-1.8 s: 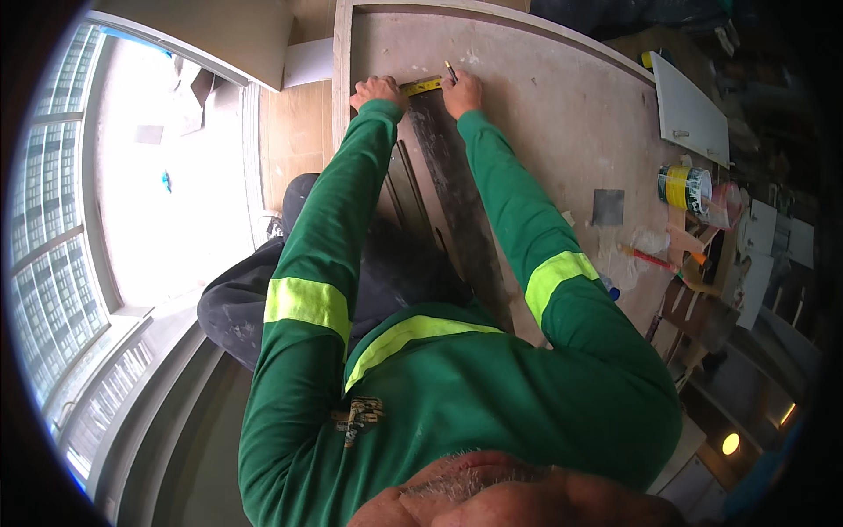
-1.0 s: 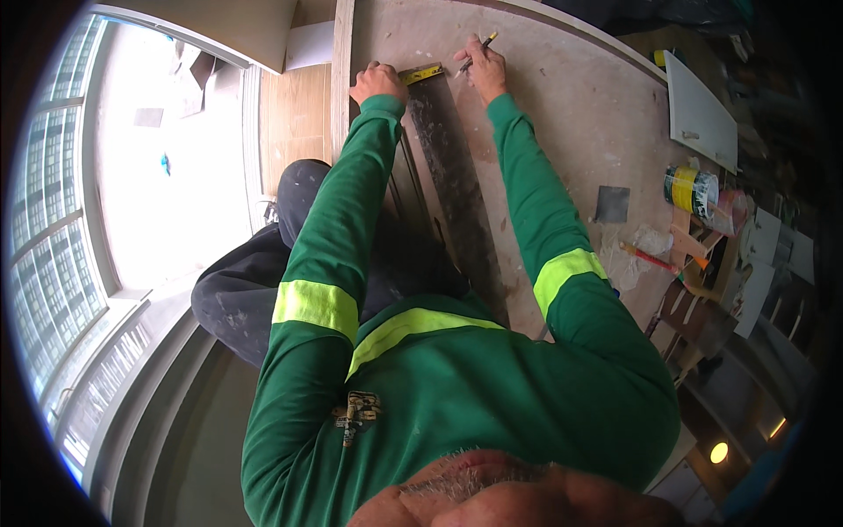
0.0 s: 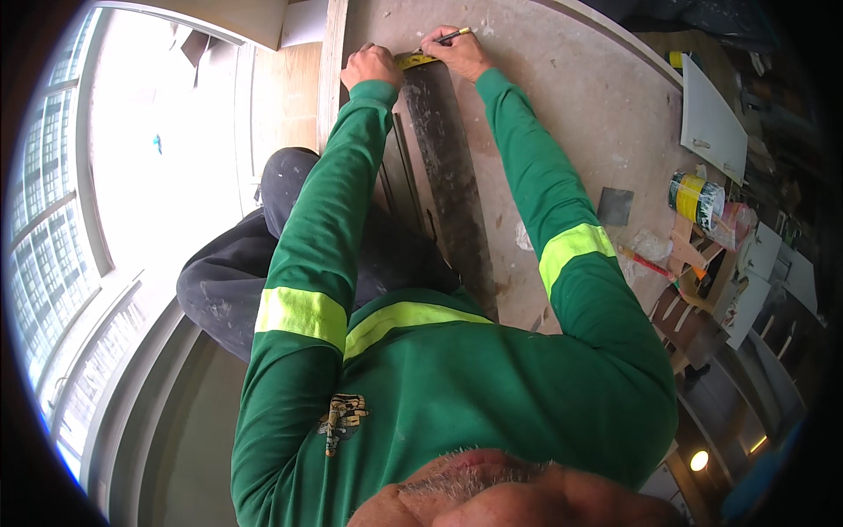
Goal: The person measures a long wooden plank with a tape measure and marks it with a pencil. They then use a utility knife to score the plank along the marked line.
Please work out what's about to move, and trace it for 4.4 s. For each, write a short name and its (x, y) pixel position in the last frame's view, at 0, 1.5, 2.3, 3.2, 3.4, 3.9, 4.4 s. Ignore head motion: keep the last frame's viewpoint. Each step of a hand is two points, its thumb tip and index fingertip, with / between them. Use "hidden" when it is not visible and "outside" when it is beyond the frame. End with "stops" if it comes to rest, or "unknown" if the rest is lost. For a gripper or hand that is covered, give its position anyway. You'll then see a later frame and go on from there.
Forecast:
black pencil with yellow end: (448, 37) (466, 37) (478, 56) (454, 68) stops
right hand: (424, 46)/(424, 45) (438, 45)/(438, 44) (458, 49)/(457, 49) (430, 70)/(435, 69) stops

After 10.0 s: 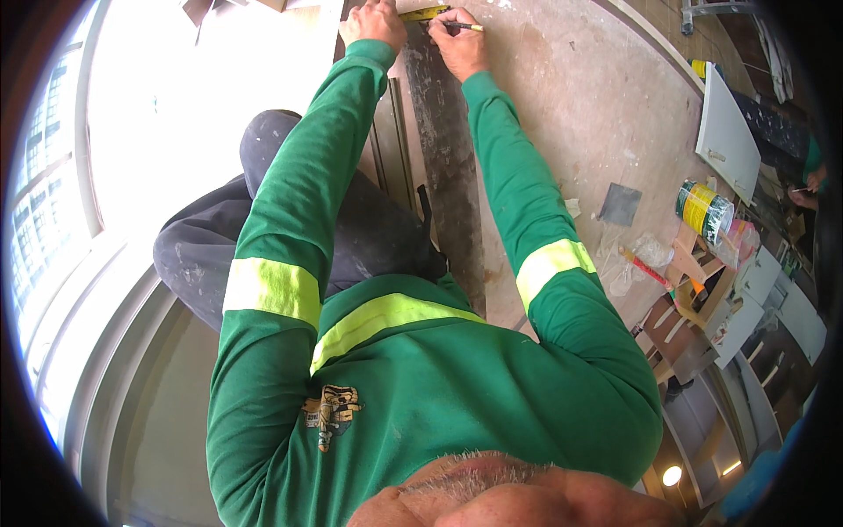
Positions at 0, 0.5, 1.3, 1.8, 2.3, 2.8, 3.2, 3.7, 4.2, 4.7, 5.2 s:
red tape measure with yellow blade: (414, 16) (411, 14) (417, 15) (352, 19) (378, 102) (417, 102) (419, 115) (444, 160) (455, 189) (463, 211) (461, 232)
black pencil with yellow end: (458, 25) (458, 23) (465, 24) (451, 171) (458, 192) (465, 211) (469, 224) (467, 227) (494, 233) (503, 251) (471, 300)
long thin dark wooden plank: (448, 161) (448, 161) (448, 161) (444, 155) (464, 140) (470, 189) (471, 187) (465, 220) (469, 262) (472, 282) (473, 288)
left hand: (390, 13)/(384, 10) (385, 9)/(386, 10) (390, 13)/(386, 9) (341, 28)/(335, 25) (368, 106)/(362, 99) (409, 107)/(405, 102) (407, 119)/(404, 113) (433, 163)/(427, 155) (440, 189)/(435, 179) (449, 211)/(445, 201) (449, 233)/(443, 225)
right hand: (428, 23)/(434, 23) (430, 22)/(435, 24) (437, 21)/(441, 21) (432, 159)/(471, 127) (449, 109)/(492, 89) (452, 209)/(489, 185) (453, 218)/(485, 196) (453, 217)/(487, 195) (482, 226)/(506, 213) (486, 246)/(514, 234) (455, 297)/(490, 284)

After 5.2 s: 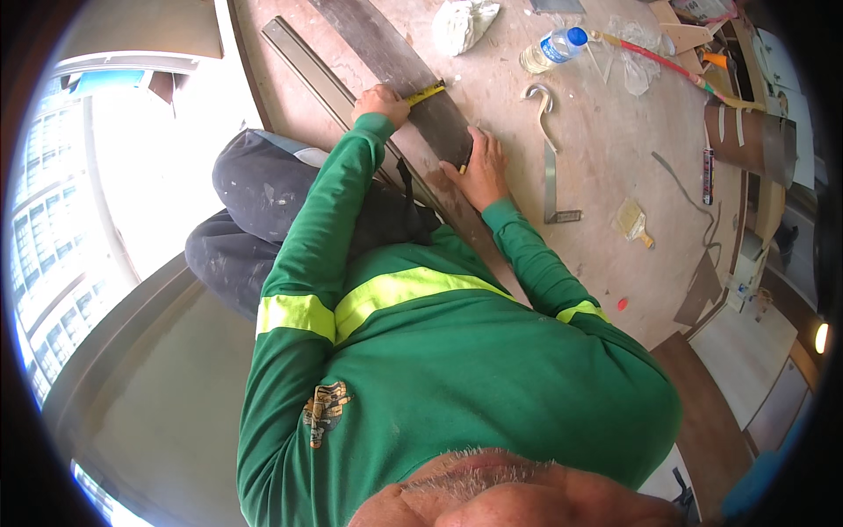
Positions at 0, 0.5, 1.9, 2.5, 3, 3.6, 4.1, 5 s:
black pencil with yellow end: (466, 159) (464, 158) (469, 130) (457, 111) stops
long thin dark wooden plank: (448, 132) (450, 145) (453, 160) stops
right hand: (448, 166)/(474, 128) (446, 163)/(471, 125) (448, 123)/(449, 110) (434, 114)/(433, 107) stops

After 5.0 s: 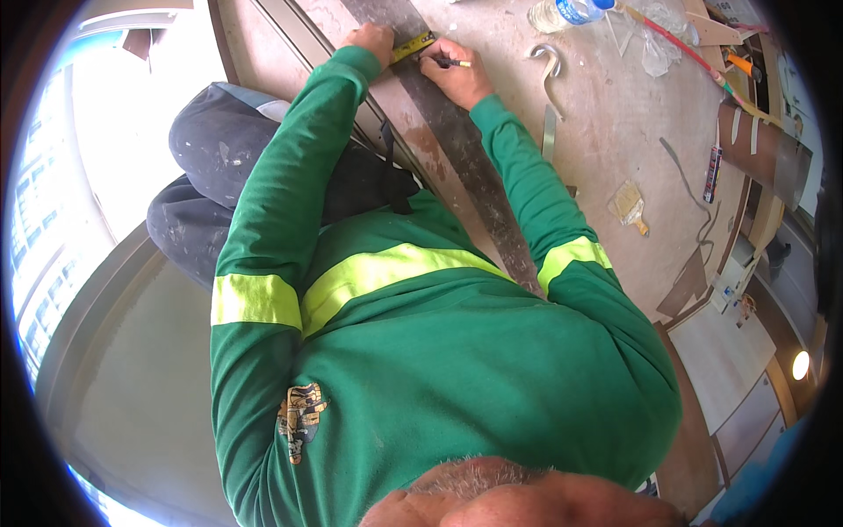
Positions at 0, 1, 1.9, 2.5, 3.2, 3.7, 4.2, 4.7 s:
red tape measure with yellow blade: (403, 50) (402, 53) (283, 63) (306, 62) (300, 66) (362, 53) (336, 65) (281, 77)
black pencil with yellow end: (450, 62) (448, 62) (438, 124) (511, 160) (510, 167) (516, 145) (503, 161) (484, 144)
long thin dark wooden plank: (445, 117) (445, 117) (445, 117) (419, 108) (367, 49) (416, 43) (426, 73) (428, 64)
left hand: (392, 54)/(379, 48) (391, 58)/(377, 51) (265, 37)/(273, 42) (298, 33)/(304, 37) (288, 36)/(291, 39) (365, 22)/(374, 25) (346, 38)/(347, 46) (286, 42)/(292, 52)
right hand: (424, 62)/(426, 57) (420, 65)/(425, 59) (423, 153)/(428, 134) (482, 160)/(516, 137) (483, 157)/(502, 150) (490, 138)/(498, 137) (491, 139)/(512, 121) (481, 125)/(498, 107)

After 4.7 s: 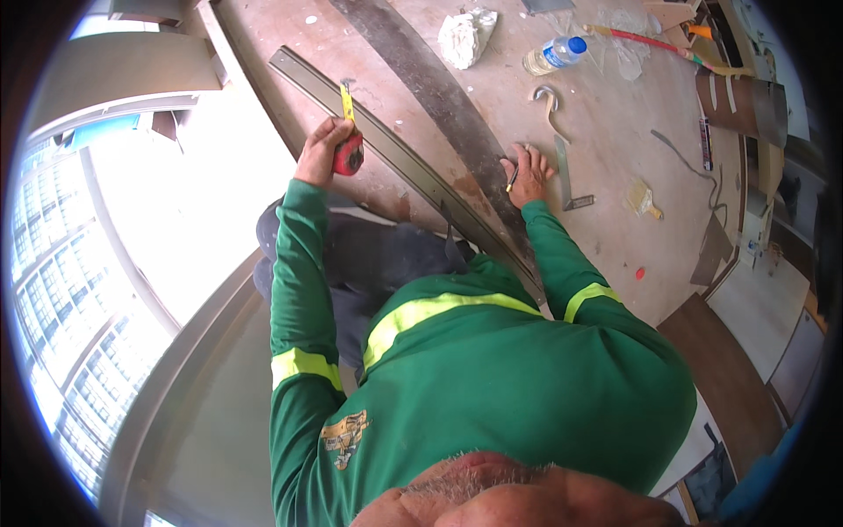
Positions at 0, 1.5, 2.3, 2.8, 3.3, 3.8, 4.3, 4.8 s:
red tape measure with yellow blade: (348, 152) (383, 194) (392, 184) (474, 181) (482, 196) (506, 210) stops
black pencil with yellow end: (512, 177) hidden (545, 232) (558, 158) (528, 245) (534, 237) stops
long thin dark wooden plank: (461, 125) (480, 179) (480, 179) (480, 179) (498, 191) (507, 202) stops
long metal straightedge rail: (415, 169) (434, 208) (494, 213) (545, 167) (576, 208) stops
left hand: (346, 123)/(352, 130) (379, 172)/(381, 170) (388, 171)/(390, 172) (463, 186)/(459, 181) (476, 203)/(471, 206) (496, 216)/(492, 213) (498, 224)/(493, 217) (500, 219)/(487, 210)
right hand: (506, 161)/(517, 144) (497, 256)/(508, 237) (530, 226)/(530, 222) (555, 144)/(571, 135) (522, 242)/(541, 223) (528, 230)/(540, 218) stops

